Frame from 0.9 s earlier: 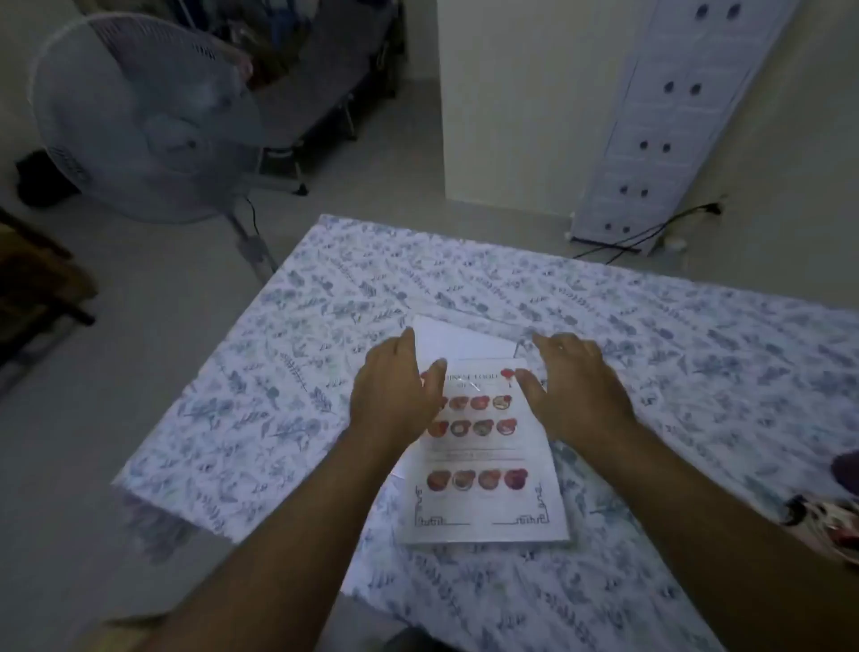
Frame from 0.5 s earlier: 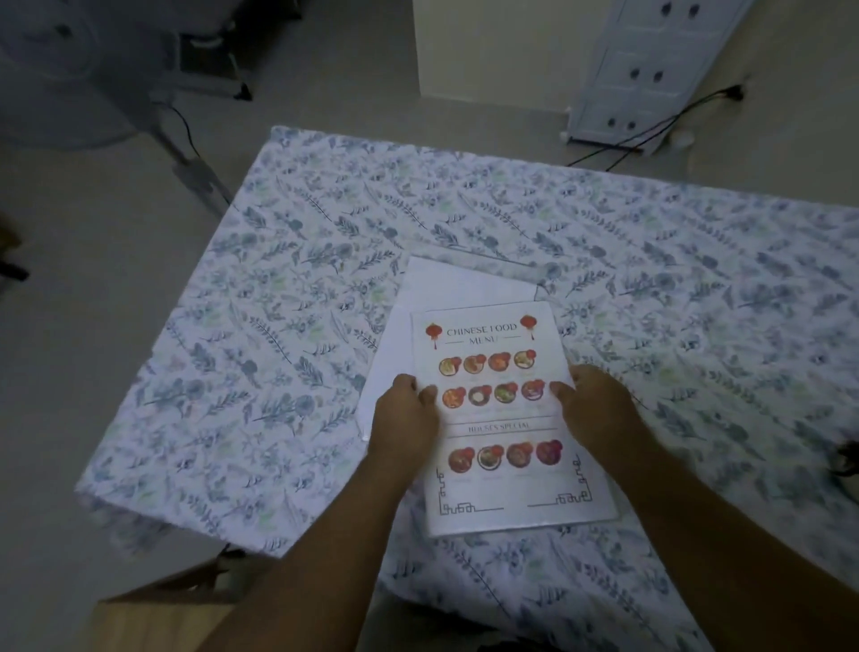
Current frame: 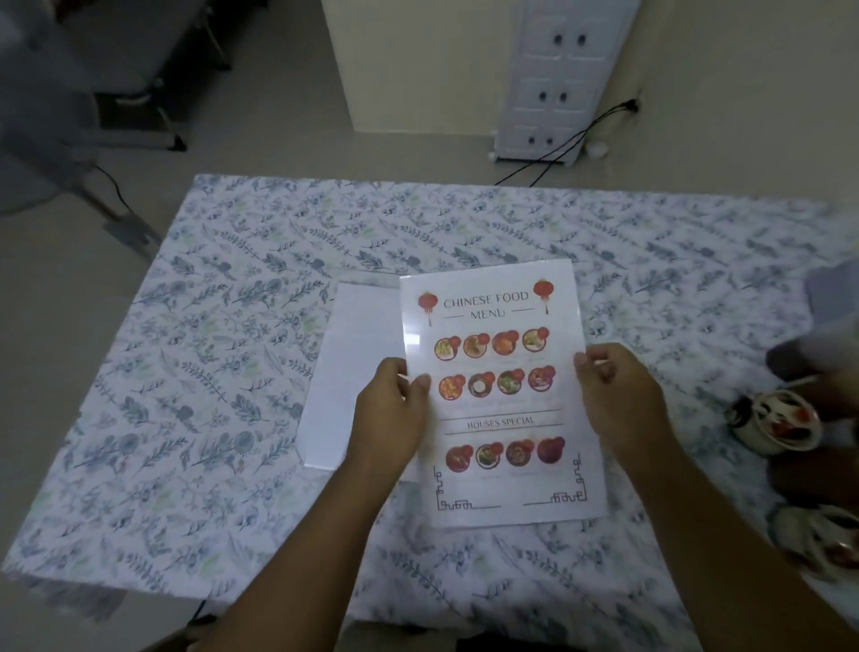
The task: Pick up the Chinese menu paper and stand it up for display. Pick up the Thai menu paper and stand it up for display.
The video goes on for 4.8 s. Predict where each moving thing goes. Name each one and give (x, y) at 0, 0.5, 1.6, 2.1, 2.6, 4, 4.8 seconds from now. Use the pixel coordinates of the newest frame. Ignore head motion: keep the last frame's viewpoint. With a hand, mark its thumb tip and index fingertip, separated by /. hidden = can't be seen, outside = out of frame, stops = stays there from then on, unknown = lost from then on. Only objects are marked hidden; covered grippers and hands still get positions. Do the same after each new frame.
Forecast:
Chinese food menu in clear stand: (499, 393) (626, 347) stops
Thai food menu in clear stand: (360, 370) (360, 370) (360, 370) (360, 370) (374, 374) (353, 320) (355, 328)
left hand: (426, 369)/(421, 374) (533, 333)/(536, 337) (523, 391)/(500, 346) (359, 417)/(331, 378) (325, 417)/(304, 390) (256, 300)/(265, 309) (255, 305)/(273, 302)
right hand: (591, 352)/(591, 358) (724, 346)/(724, 349) (662, 418)/(680, 373) (431, 434)/(453, 384) (405, 419)/(434, 415) (440, 303)/(438, 302) (437, 318)/(439, 313)

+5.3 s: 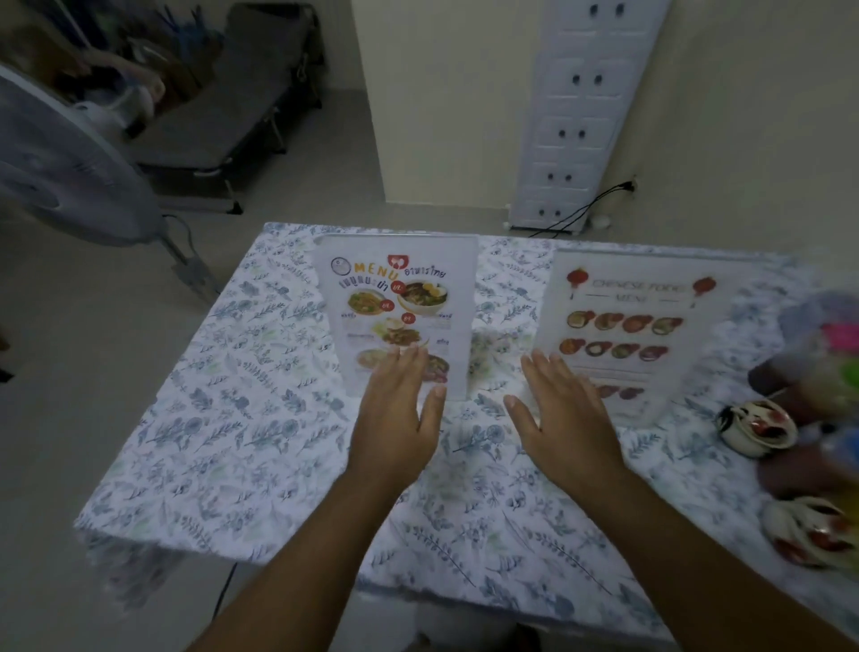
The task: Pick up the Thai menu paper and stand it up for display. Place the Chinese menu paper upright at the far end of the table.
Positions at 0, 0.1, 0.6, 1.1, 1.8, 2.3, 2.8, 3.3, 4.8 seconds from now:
Chinese food menu in clear stand: (620, 341) (620, 341) (620, 341) (660, 246) (744, 204) (753, 200) (753, 199) (753, 199) hidden
Thai food menu in clear stand: (401, 324) (401, 324) (401, 324) (401, 324) (401, 324) (401, 324) (401, 324) (401, 324) (282, 187)
left hand: (438, 385)/(422, 345) (468, 395)/(449, 351) (550, 347)/(530, 320) (612, 231)/(612, 236) (693, 194)/(696, 198) (707, 183)/(691, 182) (646, 249)/(615, 224) (441, 329)/(410, 295) (241, 181)/(243, 180)
right hand: (511, 393)/(528, 352) (534, 405)/(557, 364) (686, 355)/(697, 350) (751, 214)/(745, 234) (817, 191)/(810, 206) (802, 192)/(803, 197) (701, 247)/(717, 223) (519, 314)/(530, 274) (324, 193)/(328, 201)

